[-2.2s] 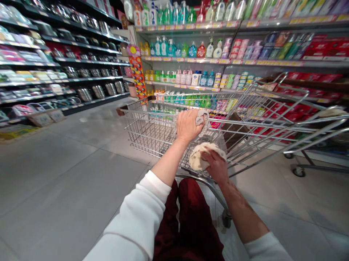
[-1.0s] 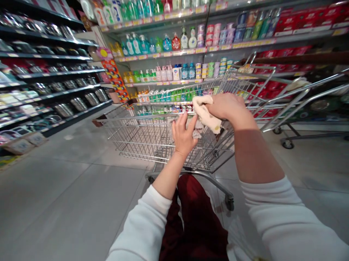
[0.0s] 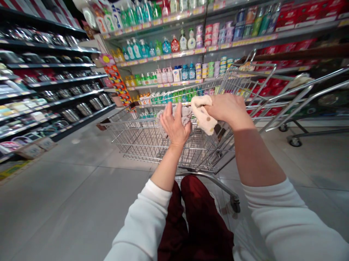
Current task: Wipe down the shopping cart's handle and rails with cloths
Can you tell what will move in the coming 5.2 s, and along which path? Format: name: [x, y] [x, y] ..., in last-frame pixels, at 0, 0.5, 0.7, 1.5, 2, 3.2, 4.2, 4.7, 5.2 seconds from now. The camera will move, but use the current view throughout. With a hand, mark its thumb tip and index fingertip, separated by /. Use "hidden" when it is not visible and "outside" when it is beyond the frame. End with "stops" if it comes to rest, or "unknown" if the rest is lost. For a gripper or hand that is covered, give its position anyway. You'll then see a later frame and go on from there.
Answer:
grey cloth: [180, 116] [184, 140] [182, 148] [168, 135] [170, 151] [163, 147] [190, 164] [165, 112] [174, 146]
cream polka-dot cloth: [203, 113] [203, 112] [203, 113] [203, 113] [202, 113] [203, 113] [231, 111] [184, 120] [184, 119]
metal wire shopping cart: [183, 136] [182, 136] [182, 136] [182, 137] [181, 137] [182, 137] [193, 135] [195, 136] [195, 137]
left hand: [186, 117]/[178, 103] [183, 152]/[184, 140] [178, 159]/[183, 148] [179, 140]/[172, 132] [175, 156]/[173, 152] [168, 155]/[166, 146] [184, 168]/[190, 163] [163, 130]/[167, 115] [170, 156]/[175, 148]
right hand: [203, 106]/[208, 106] [201, 106]/[208, 104] [201, 106]/[209, 104] [202, 106]/[209, 104] [202, 107]/[208, 105] [203, 106]/[210, 104] [231, 108]/[231, 106] [184, 116]/[187, 120] [187, 115]/[187, 118]

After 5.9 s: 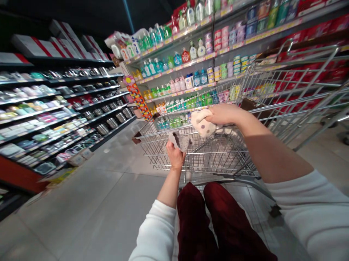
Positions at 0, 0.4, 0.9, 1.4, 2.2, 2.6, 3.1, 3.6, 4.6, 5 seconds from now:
grey cloth: [179, 143] [178, 151] [170, 143] [164, 148] [152, 147] [144, 143] [154, 159] [154, 149] [185, 153] [181, 170]
left hand: [183, 149]/[181, 142] [181, 157]/[180, 150] [173, 151]/[171, 142] [166, 152]/[162, 144] [156, 153]/[154, 144] [154, 152]/[146, 143] [162, 162]/[152, 155] [166, 152]/[153, 145] [187, 163]/[189, 155] [186, 178]/[189, 168]

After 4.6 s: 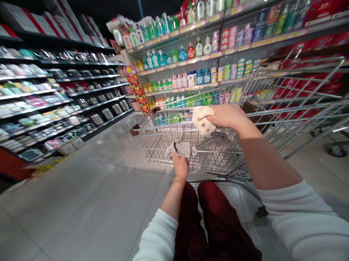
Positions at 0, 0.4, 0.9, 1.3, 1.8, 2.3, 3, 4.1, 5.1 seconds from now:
grey cloth: [182, 150] [176, 166] [192, 141] [191, 153] [191, 164] [201, 145] hidden [205, 154] [192, 170]
left hand: [183, 160]/[185, 152] [181, 175]/[184, 165] [193, 149]/[190, 141] [189, 162]/[191, 151] [185, 173]/[190, 162] [204, 154]/[202, 146] unknown

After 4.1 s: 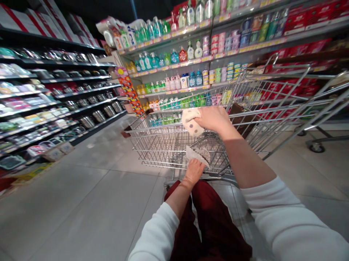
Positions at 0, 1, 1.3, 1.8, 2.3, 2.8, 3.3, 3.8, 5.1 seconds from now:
grey cloth: [198, 154] [186, 171] [166, 124] [182, 120] [184, 120] stops
cream polka-dot cloth: [192, 121] [192, 121] [192, 121] [199, 120] [203, 165] [223, 142] [220, 156] [212, 171] [219, 160]
left hand: [202, 167]/[204, 166] [187, 178]/[192, 173] [172, 139]/[174, 128] [182, 113]/[180, 117] stops
right hand: [196, 118]/[199, 117] [196, 118]/[199, 117] [195, 118]/[198, 117] [205, 123]/[200, 113] [206, 175]/[198, 169] [219, 152]/[215, 143] [216, 165]/[208, 153] [214, 177]/[206, 169] [226, 170]/[219, 162]

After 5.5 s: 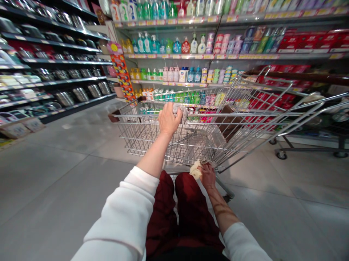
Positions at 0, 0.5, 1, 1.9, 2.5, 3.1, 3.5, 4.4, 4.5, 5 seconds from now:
cream polka-dot cloth: [197, 170] [248, 128] [215, 162] [273, 127] [220, 163] [223, 163] [300, 111] [237, 116] [237, 117] [232, 135]
right hand: [203, 174]/[197, 169] [237, 135]/[245, 124] [212, 170]/[209, 161] [260, 129]/[278, 116] [217, 168]/[220, 157] [228, 166]/[231, 159] [299, 110]/[310, 103] [229, 116]/[233, 114] [229, 116]/[233, 114] [219, 141]/[221, 135]

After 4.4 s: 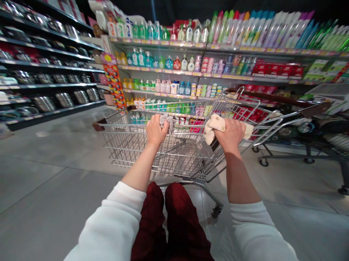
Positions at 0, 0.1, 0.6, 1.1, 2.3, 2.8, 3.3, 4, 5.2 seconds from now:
cream polka-dot cloth: [221, 127] [221, 128] [218, 144] [209, 152] [213, 161] [243, 137] [215, 162] [201, 137] [181, 149]
right hand: [214, 127]/[218, 126] [214, 127]/[217, 125] [207, 150]/[208, 144] [208, 155]/[208, 151] [214, 162]/[214, 155] [236, 137]/[249, 128] [215, 163]/[218, 154] [194, 143]/[194, 129] [176, 158]/[168, 147]

